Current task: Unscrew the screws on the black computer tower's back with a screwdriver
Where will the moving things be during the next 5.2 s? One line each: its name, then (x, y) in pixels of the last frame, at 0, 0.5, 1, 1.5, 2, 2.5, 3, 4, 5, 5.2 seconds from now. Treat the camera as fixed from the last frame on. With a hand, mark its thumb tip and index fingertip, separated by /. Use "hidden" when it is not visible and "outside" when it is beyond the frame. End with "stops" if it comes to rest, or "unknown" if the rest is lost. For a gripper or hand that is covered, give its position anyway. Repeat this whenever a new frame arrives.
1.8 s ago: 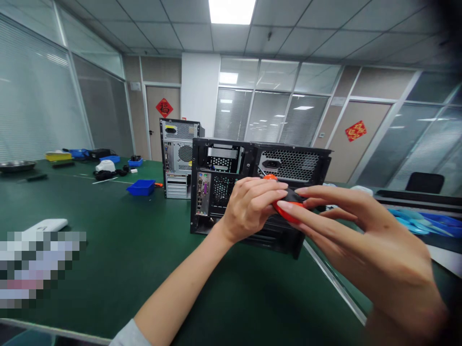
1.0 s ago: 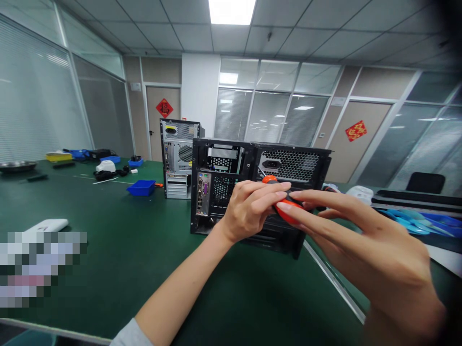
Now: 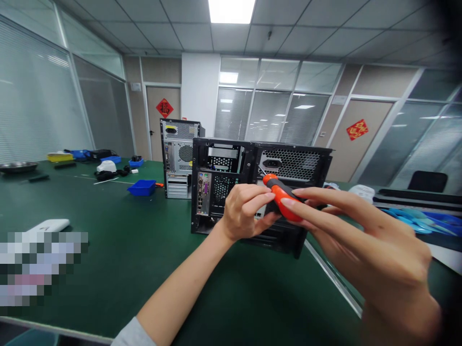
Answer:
left hand: (282, 218)/(275, 198) (293, 220)/(278, 198) (299, 224)/(279, 196) (297, 222)/(277, 195) (294, 220)/(279, 193) (288, 215)/(274, 192) (280, 213)/(273, 195) (276, 214)/(274, 195) (288, 216)/(282, 193) (287, 213)/(283, 193)
right hand: (311, 212)/(284, 205) (307, 213)/(282, 201) (304, 211)/(288, 201) (293, 210)/(289, 200) (288, 211)/(291, 203) (282, 210)/(296, 209) (279, 210)/(291, 217) (272, 210)/(292, 224) (281, 218)/(303, 212) (290, 217)/(305, 211)

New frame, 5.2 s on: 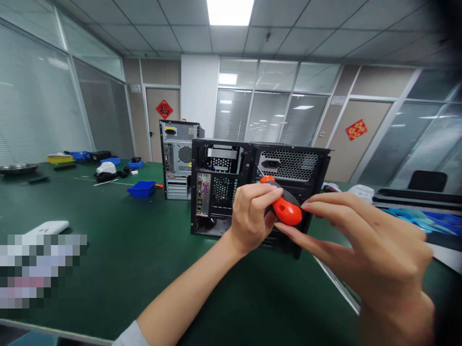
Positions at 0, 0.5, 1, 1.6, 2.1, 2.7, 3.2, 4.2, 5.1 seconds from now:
left hand: (286, 214)/(282, 193) (278, 203)/(287, 192) (280, 201)/(291, 192) (278, 205)/(295, 191) (274, 207)/(296, 189) (275, 207)/(298, 187) (284, 211)/(282, 190) (285, 206)/(274, 196) (288, 213)/(275, 193)
right hand: (289, 217)/(304, 212) (299, 216)/(304, 212) (308, 217)/(294, 205) (316, 216)/(281, 208) (317, 220)/(279, 209) (311, 223)/(278, 211) (313, 220)/(281, 211) (307, 215)/(285, 205) (296, 210)/(289, 201)

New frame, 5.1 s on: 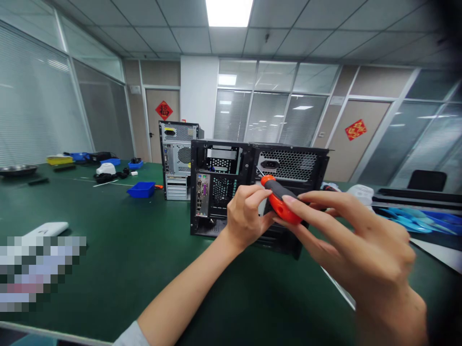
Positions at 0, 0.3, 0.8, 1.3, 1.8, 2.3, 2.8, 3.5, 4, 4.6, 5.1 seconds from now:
left hand: (285, 213)/(271, 194) (285, 216)/(272, 194) (283, 213)/(274, 195) (282, 214)/(274, 193) (280, 211)/(274, 193) (278, 210)/(275, 193) (276, 208)/(275, 192) (279, 207)/(278, 193) (279, 211)/(280, 189) (282, 202)/(284, 185) (281, 203)/(289, 187)
right hand: (293, 210)/(285, 201) (290, 210)/(289, 200) (284, 210)/(291, 205) (279, 210)/(292, 207) (279, 206)/(297, 215) (276, 206)/(296, 220) (271, 206)/(297, 222) (269, 207)/(299, 218) (274, 209)/(299, 217) (299, 211)/(279, 200) (299, 210)/(281, 200)

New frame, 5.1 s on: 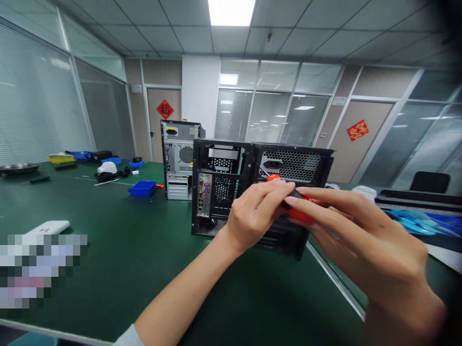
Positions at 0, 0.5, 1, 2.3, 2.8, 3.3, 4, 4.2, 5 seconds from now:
orange and black screwdriver: (289, 193) (291, 194) (285, 191) (274, 188) (274, 188) (271, 189) (273, 189) (273, 188) (290, 183)
left hand: (288, 204)/(297, 188) (281, 202)/(300, 185) (286, 206)/(292, 186) (262, 202)/(252, 184) (262, 199)/(253, 182) (261, 199)/(256, 182) (259, 200)/(256, 184) (258, 200)/(252, 186) (278, 288)/(266, 267)
right hand: (307, 212)/(289, 202) (304, 211)/(291, 196) (309, 213)/(284, 197) (288, 204)/(279, 193) (285, 202)/(279, 193) (279, 203)/(276, 193) (279, 203)/(276, 192) (280, 204)/(276, 192) (298, 199)/(304, 179)

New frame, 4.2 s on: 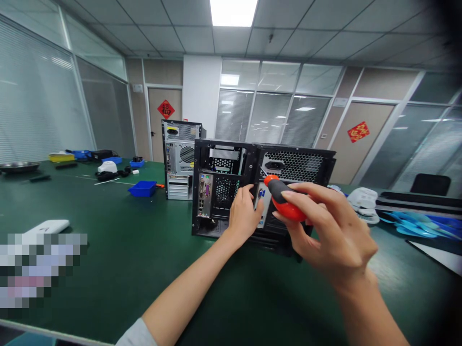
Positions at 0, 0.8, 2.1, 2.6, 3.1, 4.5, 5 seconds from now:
orange and black screwdriver: (277, 189) (295, 184) (305, 199) (312, 203) (306, 217) (286, 225) (295, 252)
left hand: (260, 201)/(254, 186) (280, 290)/(267, 269) (272, 238)/(268, 231) (256, 202)/(254, 203) (238, 211)/(234, 209) (231, 219)/(228, 219) (239, 219)/(238, 218)
right hand: (284, 206)/(281, 194) (303, 201)/(311, 181) (335, 199)/(335, 189) (344, 210)/(343, 198) (338, 227)/(337, 213) (303, 232)/(306, 214) (305, 270)/(327, 257)

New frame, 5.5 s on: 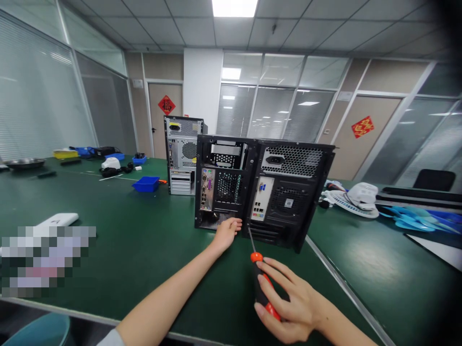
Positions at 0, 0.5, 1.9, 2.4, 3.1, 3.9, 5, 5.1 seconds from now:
orange and black screwdriver: (260, 272) (251, 271) (243, 268) (247, 268) stops
left hand: (239, 221)/(242, 222) (241, 222)/(245, 224) (243, 229)/(242, 237) (253, 255)/(253, 254) (256, 253)/(251, 257) (259, 255)/(251, 259) (260, 253)/(257, 261) (260, 254)/(257, 260)
right hand: (263, 304)/(252, 305) (252, 302)/(243, 297) (243, 295)/(233, 291) (243, 287)/(241, 288) (247, 306)/(235, 300) (249, 299)/(241, 295) (252, 294)/(247, 293) (249, 296)/(243, 295)

